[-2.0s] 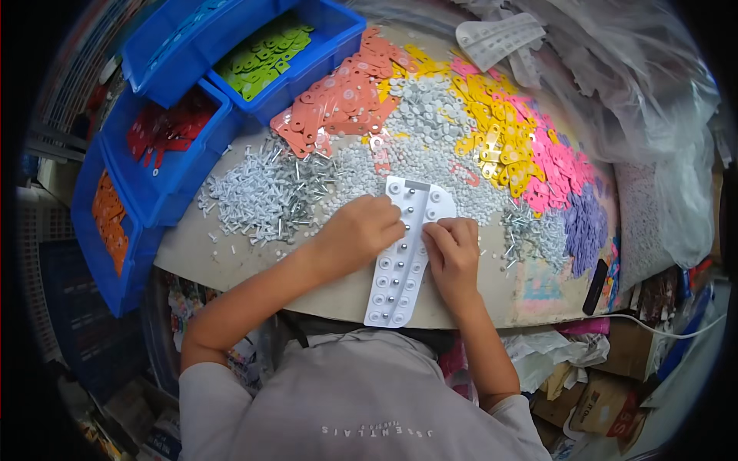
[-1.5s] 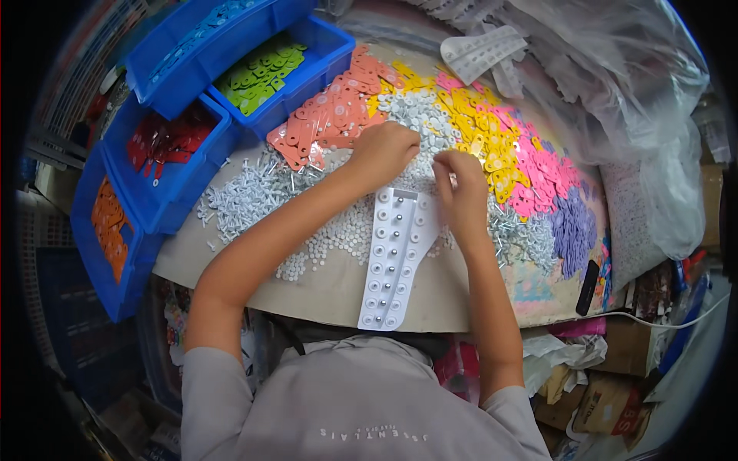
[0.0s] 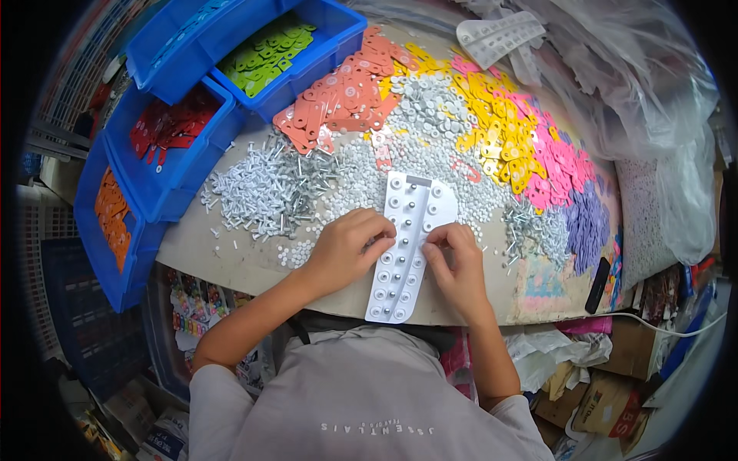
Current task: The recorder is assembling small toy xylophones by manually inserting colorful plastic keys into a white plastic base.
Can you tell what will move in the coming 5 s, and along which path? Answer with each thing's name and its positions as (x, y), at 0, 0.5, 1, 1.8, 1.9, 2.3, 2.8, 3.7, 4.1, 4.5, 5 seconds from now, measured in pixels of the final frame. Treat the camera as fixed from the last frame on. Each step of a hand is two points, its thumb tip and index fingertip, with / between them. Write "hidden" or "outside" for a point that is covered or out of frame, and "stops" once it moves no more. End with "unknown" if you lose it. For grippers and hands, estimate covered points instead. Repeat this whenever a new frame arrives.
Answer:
left hand: (389, 246)/(387, 237) (390, 238)/(390, 229) (423, 126)/(425, 120) (387, 266)/(387, 260) (388, 264)/(387, 259) (384, 266)/(385, 258) (400, 138)/(403, 133) (417, 120)/(422, 118) (395, 233)/(397, 224) (382, 280)/(386, 274) (385, 258)/(381, 252)
right hand: (427, 248)/(431, 244) (429, 245)/(431, 239) (439, 132)/(440, 127) (424, 267)/(426, 262) (423, 267)/(425, 262) (418, 267)/(422, 260) (459, 180)/(461, 175) (462, 173)/(465, 167) (430, 279)/(433, 274) (417, 283)/(418, 278) (414, 281)/(418, 276)

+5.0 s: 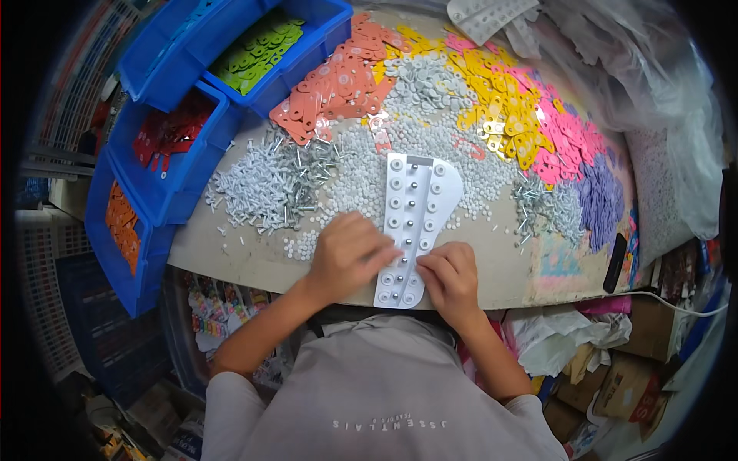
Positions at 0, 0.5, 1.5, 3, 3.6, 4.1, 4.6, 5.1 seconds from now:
left hand: (390, 244)/(385, 239) (424, 107)/(419, 104) (388, 285)/(385, 280) (425, 101)/(420, 100) (405, 187)/(405, 176) (384, 296)/(384, 290) (390, 296)/(386, 291) (393, 299)/(388, 282)
right hand: (423, 267)/(426, 261) (474, 148)/(475, 143) (433, 281)/(432, 275) (475, 117)/(473, 109) (468, 186)/(470, 179) (416, 298)/(418, 294) (417, 295)/(419, 289) (434, 285)/(437, 283)

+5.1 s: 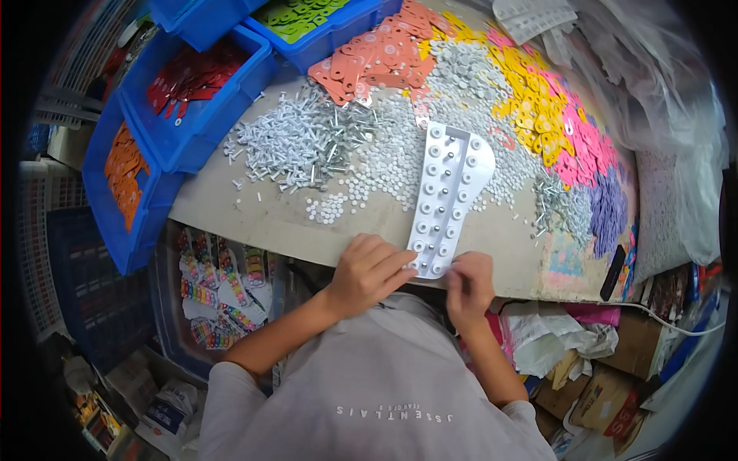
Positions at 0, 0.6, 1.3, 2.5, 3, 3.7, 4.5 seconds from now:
red xylophone key: hidden hidden hidden (476, 188) (472, 160) (450, 156) (453, 158)
orange xylophone key: hidden hidden hidden (114, 160) (244, 117) (425, 118) (460, 140)
left hand: (412, 276)/(412, 257) (425, 282)/(421, 255) (125, 200)/(114, 193) (121, 149)/(125, 157) (219, 92)/(228, 90) (431, 120)/(429, 97) (452, 128)/(451, 93)
right hand: (452, 267)/(457, 264) (253, 102)/(244, 96) (218, 89)/(222, 88) (473, 191)/(480, 137) (479, 166)/(489, 161) (452, 158)/(466, 138) (449, 159)/(480, 127)

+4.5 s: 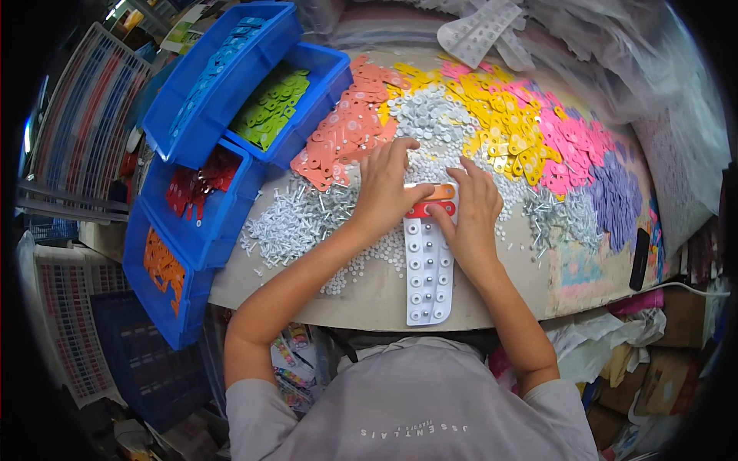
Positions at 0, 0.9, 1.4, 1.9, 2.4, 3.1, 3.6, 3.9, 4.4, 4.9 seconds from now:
green xylophone key: hidden hidden hidden (265, 88) (458, 190) (427, 248) stops
blue xylophone key: hidden hidden hidden hidden (201, 101) (404, 232) (425, 224) (429, 227) stops
left hand: (424, 182)/(414, 150) (217, 124)/(218, 126) (216, 108)/(217, 111) (215, 107)/(214, 101) (195, 86)/(206, 82) (383, 230)/(379, 231) (414, 228)/(406, 226) (416, 227)/(407, 221) (385, 174)/(379, 161) (364, 167)/(356, 167)
right hand: (431, 210)/(451, 172) (297, 121)/(298, 107) (307, 119)/(310, 110) (289, 87)/(293, 79) (471, 191)/(473, 193) (437, 247)/(439, 238) (436, 243)/(451, 207) (436, 243)/(455, 203) (438, 245)/(457, 207) (507, 162)/(506, 154)

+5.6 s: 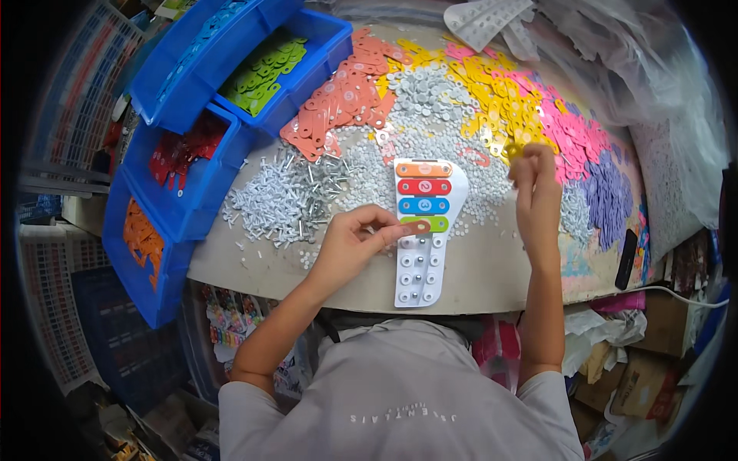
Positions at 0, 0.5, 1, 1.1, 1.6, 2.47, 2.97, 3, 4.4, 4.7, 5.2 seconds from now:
salmon xylophone key: (408, 228) (405, 232) (424, 244) stops
yellow xylophone key: (514, 152) (419, 261) stops
pink xylophone key: hidden hidden hidden hidden hidden (441, 262) (418, 279) stops
left hand: (397, 230)/(401, 227) (397, 233)/(391, 233) (415, 241)/(405, 237) (417, 242)/(406, 237) (384, 263)/(375, 251) (384, 266)/(376, 244) (403, 277)/(389, 244) (402, 277)/(389, 244) (382, 263)/(380, 250) unknown
right hand: (519, 161)/(519, 156) (433, 265)/(431, 254) (433, 260)/(452, 253) (433, 260)/(453, 255) (557, 174)/(555, 166) (472, 247)/(469, 239) (429, 278)/(439, 269) (430, 277)/(441, 269) (587, 178)/(597, 183) stops

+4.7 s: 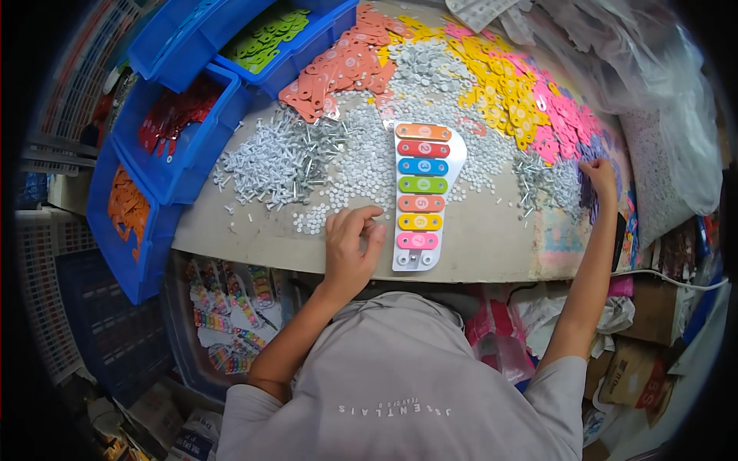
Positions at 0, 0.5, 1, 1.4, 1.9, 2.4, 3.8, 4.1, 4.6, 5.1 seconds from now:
purple xylophone key: hidden (585, 167) (563, 177) (418, 260) stops
right hand: (581, 164)/(590, 170) (581, 163)/(591, 166) (568, 167)/(568, 166) (431, 259)/(436, 259) (446, 253)/(456, 256) (453, 243)/(456, 249) (457, 132)/(457, 138) (453, 130)/(459, 136) (446, 132)/(455, 147) (445, 135)/(459, 152)

